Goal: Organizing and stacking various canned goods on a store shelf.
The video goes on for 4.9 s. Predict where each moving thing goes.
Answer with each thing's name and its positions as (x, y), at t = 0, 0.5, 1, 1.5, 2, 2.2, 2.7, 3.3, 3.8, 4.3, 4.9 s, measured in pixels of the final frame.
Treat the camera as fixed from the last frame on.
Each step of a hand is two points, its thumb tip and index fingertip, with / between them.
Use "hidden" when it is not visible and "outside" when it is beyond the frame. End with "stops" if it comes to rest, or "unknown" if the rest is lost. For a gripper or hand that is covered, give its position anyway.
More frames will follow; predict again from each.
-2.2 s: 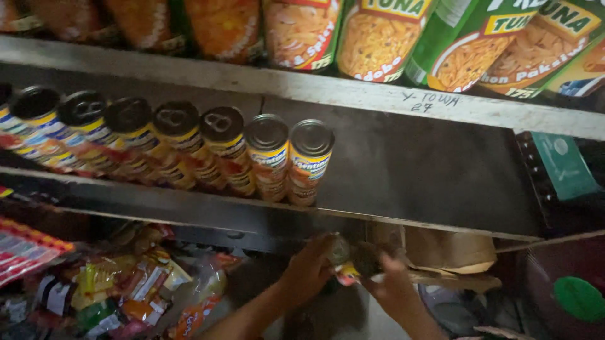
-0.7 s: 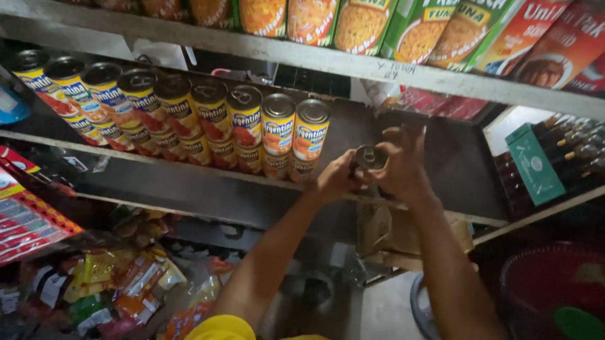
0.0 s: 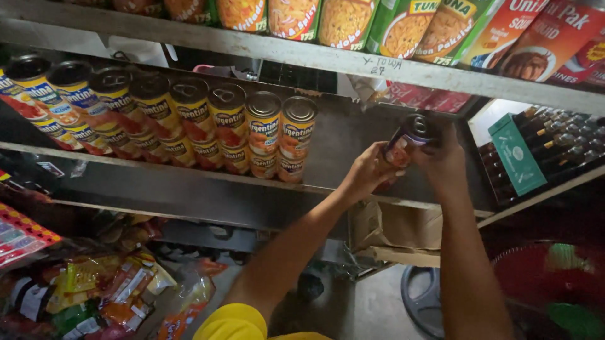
blue corned beef can: (408, 140) (415, 139) (410, 138) (423, 132) (378, 141) (373, 138) (370, 136) (415, 119) (374, 134) stops
yellow Argentina can: (386, 170) (387, 164) (387, 165) (370, 165) (359, 169) (356, 168) (356, 168) (356, 159) (353, 167) (353, 165) (355, 162)
left hand: (402, 174)/(396, 146) (399, 169)/(393, 145) (402, 170)/(391, 143) (381, 166)/(374, 142) (369, 164)/(362, 139) (369, 164)/(362, 140) (368, 164)/(360, 142) (365, 160)/(360, 139) (366, 163)/(360, 141) (366, 163)/(357, 139) (358, 175)/(355, 149)
right hand: (408, 145)/(430, 117) (405, 155)/(418, 135) (397, 156)/(416, 134) (411, 159)/(421, 139) (390, 145)/(388, 114) (385, 137)/(379, 108) (385, 138)/(373, 109) (421, 136)/(408, 127) (364, 156)/(380, 134) (363, 157)/(376, 132) (368, 157)/(375, 130)

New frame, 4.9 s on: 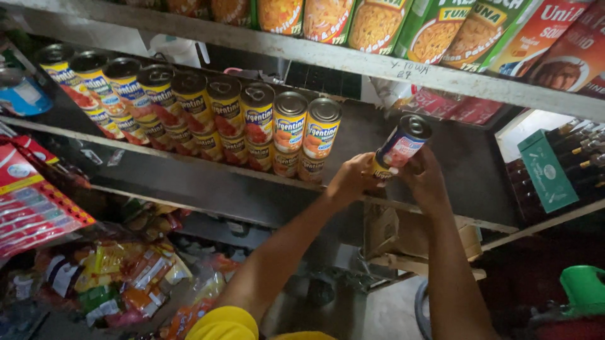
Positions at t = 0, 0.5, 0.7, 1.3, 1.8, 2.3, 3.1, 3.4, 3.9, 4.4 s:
blue corned beef can: (404, 144) (385, 147) (375, 152) (359, 153) (359, 152) (370, 154) (368, 168) stops
yellow Argentina can: (381, 172) (365, 178) (355, 182) (339, 182) (343, 185) (350, 185) (350, 196) stops
left hand: (383, 185)/(381, 158) (371, 186)/(366, 160) (352, 205)/(343, 170) (353, 226)/(344, 186) (352, 216)/(337, 173) (333, 224)/(331, 182) outside outside outside outside
right hand: (394, 168)/(403, 141) (381, 174)/(387, 153) (369, 180)/(376, 156) (353, 181)/(363, 156) (348, 181)/(359, 155) (357, 181)/(368, 159) outside outside outside outside

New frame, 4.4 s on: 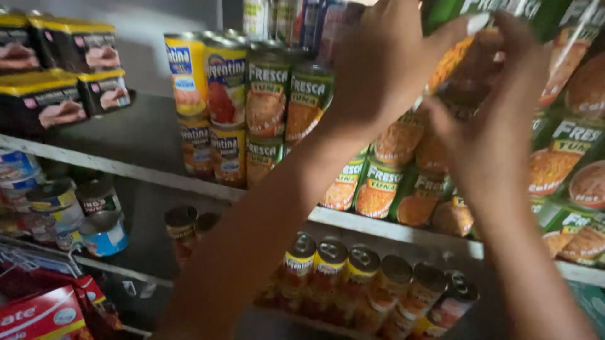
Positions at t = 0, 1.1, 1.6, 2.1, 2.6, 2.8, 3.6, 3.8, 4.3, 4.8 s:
stacked pair of yellow Argentina meat loaf cans: (191, 109) (216, 102) (207, 93) (105, 93) (353, 316) outside (503, 315) (502, 309) (499, 302) (504, 300)
yellow Argentina corned beef can: (226, 83) (215, 80) (218, 74) (395, 204) (540, 310) outside outside outside (526, 338) (536, 336)
left hand: (472, 23)/outside (203, 81)/(196, 65) (209, 99)/(199, 89) (132, 133)/(127, 118) (382, 324)/(371, 274) outside outside/(508, 313) (515, 337)/(504, 307) (518, 335)/(500, 305) outside/(495, 310)
right hand: (428, 102)/(502, 28) (237, 40)/outside (233, 53)/(258, 40) unknown

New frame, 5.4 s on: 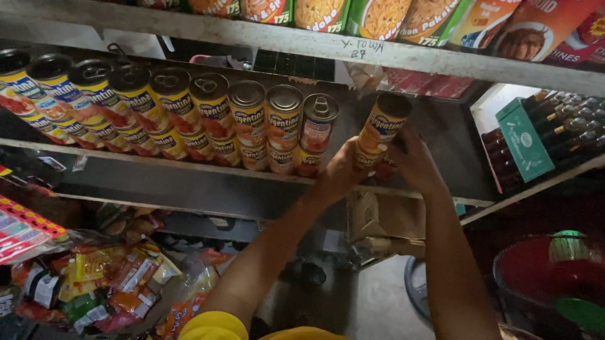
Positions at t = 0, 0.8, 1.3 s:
left hand: (375, 167)/(363, 137) (370, 160)/(366, 135) (349, 155)/(360, 144)
right hand: (384, 145)/(386, 126) (375, 149)/(384, 121) (365, 164)/(373, 136)

